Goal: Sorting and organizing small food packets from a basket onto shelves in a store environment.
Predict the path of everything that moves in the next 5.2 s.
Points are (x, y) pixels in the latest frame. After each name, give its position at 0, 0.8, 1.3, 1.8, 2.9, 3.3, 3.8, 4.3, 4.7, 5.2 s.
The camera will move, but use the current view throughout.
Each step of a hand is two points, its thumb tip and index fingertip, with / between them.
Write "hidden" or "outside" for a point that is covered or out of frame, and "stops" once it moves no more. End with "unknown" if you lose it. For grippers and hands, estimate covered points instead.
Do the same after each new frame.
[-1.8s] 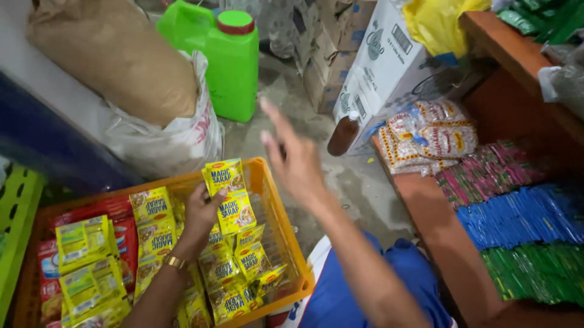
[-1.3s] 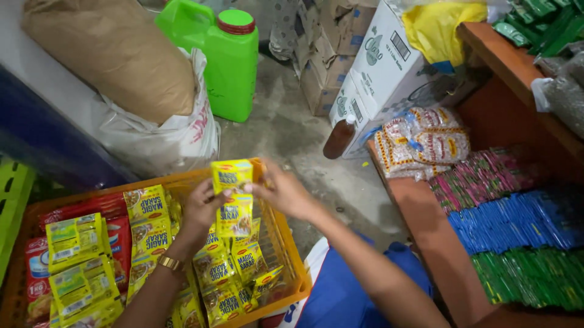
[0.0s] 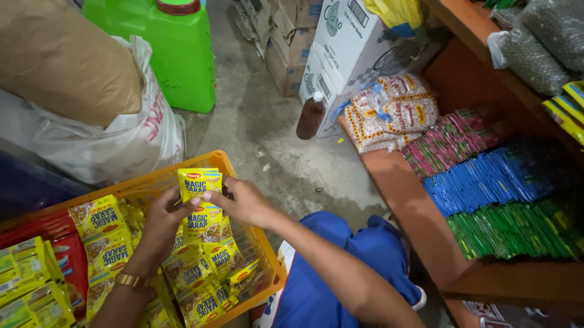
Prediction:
strip of yellow Magic Sarap sachets: (202, 200) (204, 204) (205, 205) (207, 198) (217, 188) (201, 197) (200, 204) (210, 188) (197, 197) (193, 194)
left hand: (198, 200)/(199, 186) (198, 202)/(199, 187) (199, 204)/(200, 187) (203, 205)/(208, 193) (213, 209)/(215, 201) (194, 198)/(204, 191) (188, 195)/(205, 192) (204, 213)/(207, 200) (185, 196)/(185, 187) (194, 195)/(202, 189)
right hand: (206, 195)/(217, 193) (207, 199)/(220, 192) (207, 200)/(217, 189) (205, 202)/(220, 185) (221, 173)/(234, 152) (230, 200)/(198, 179) (224, 200)/(199, 180) (230, 183)/(226, 167) (215, 197)/(220, 193) (213, 194)/(207, 186)

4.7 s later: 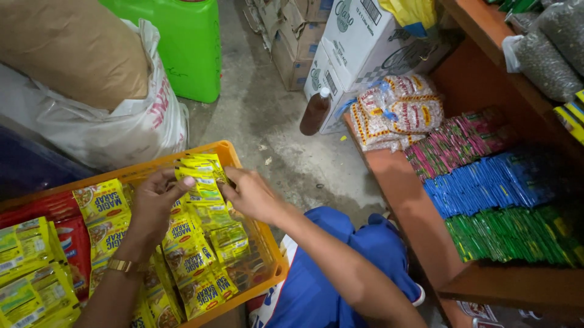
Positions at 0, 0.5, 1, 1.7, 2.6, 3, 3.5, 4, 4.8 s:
strip of yellow Magic Sarap sachets: (203, 184) (199, 180) (191, 181) (207, 194) (205, 185) (219, 182) (220, 194) (232, 185) (230, 190)
left hand: (190, 182)/(190, 173) (200, 182)/(207, 176) (193, 174)/(197, 172) (174, 165)/(209, 170) (211, 187)/(201, 166) (222, 193)/(212, 172) (216, 189)/(224, 185) (209, 184)/(223, 187) (214, 192)/(225, 186)
right hand: (221, 184)/(226, 181) (219, 181)/(214, 174) (209, 203)/(199, 181) (211, 192)/(208, 169) (219, 179)/(223, 174) (235, 170)/(236, 163) (231, 204)/(236, 195) (246, 182)/(247, 180) (243, 184)/(241, 182)

